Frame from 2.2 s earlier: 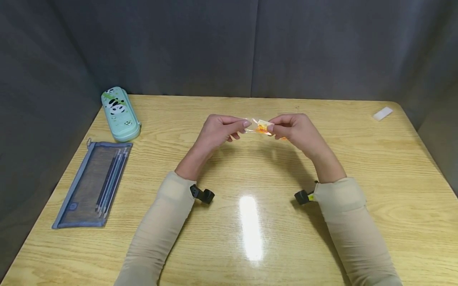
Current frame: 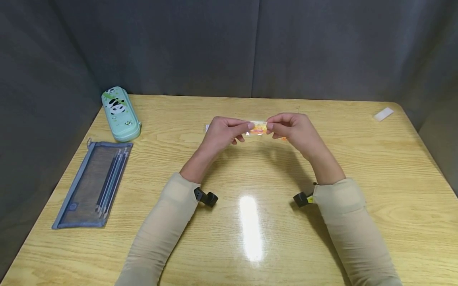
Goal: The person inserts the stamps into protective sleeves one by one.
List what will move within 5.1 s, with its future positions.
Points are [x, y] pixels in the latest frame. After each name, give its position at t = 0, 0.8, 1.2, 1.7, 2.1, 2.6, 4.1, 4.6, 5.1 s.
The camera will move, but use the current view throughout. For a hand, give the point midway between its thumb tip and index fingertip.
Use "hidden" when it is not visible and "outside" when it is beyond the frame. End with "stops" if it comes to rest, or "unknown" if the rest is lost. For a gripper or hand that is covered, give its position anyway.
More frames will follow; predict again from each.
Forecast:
orange and yellow stamp: [260, 128] [259, 128] [259, 130] [259, 130] [258, 129] [258, 130] [263, 118] [261, 123] [260, 126]
clear plastic stamp sleeve: [257, 128] [257, 128] [257, 130] [257, 130] [258, 129] [257, 130] [262, 118] [260, 123] [259, 126]

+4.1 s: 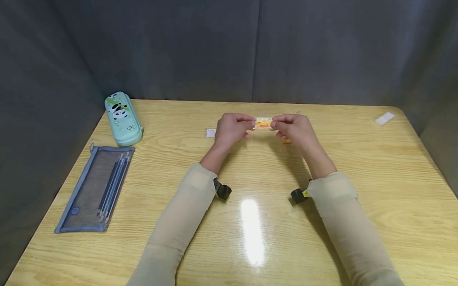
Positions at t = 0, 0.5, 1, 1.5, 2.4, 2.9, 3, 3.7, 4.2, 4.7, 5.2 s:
orange and yellow stamp: [263, 123] [262, 128] [260, 131] stops
clear plastic stamp sleeve: [263, 123] [261, 128] stops
orange and yellow stamp: [287, 141] [287, 141] [287, 141] [287, 141] [287, 141] [287, 141] [290, 141] [289, 147] [290, 149] [297, 135] [282, 119]
clear plastic stamp sleeve: hidden hidden hidden hidden [291, 121] [291, 121] [291, 121] [291, 123] [291, 124] [286, 122] [265, 122]
left hand: [254, 123] [252, 128] [248, 130] [247, 133] [267, 115] [283, 121] [285, 121] [287, 123] [283, 125] [278, 124] [263, 128]
right hand: [270, 124] [266, 127] [265, 130] [265, 129] [292, 129] [290, 140] [290, 141] [290, 147] [291, 149] [296, 137] [281, 121]

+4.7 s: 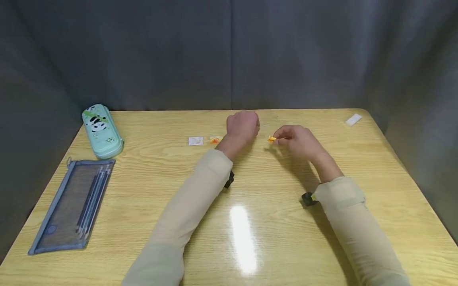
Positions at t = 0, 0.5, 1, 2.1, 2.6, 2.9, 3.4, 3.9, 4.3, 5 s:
orange and yellow stamp: [273, 139] [258, 125] [259, 122] [254, 124] [255, 122] [257, 121] [255, 118] [256, 116] [251, 121] [251, 124]
clear plastic stamp sleeve: [263, 127] [242, 128] [235, 127] stops
left hand: [255, 130] [241, 134] [236, 123] [236, 128] stops
right hand: [272, 141] [258, 127] [258, 124] [255, 122] [256, 121] [257, 121] [256, 121] [255, 120] [252, 123] [252, 127]

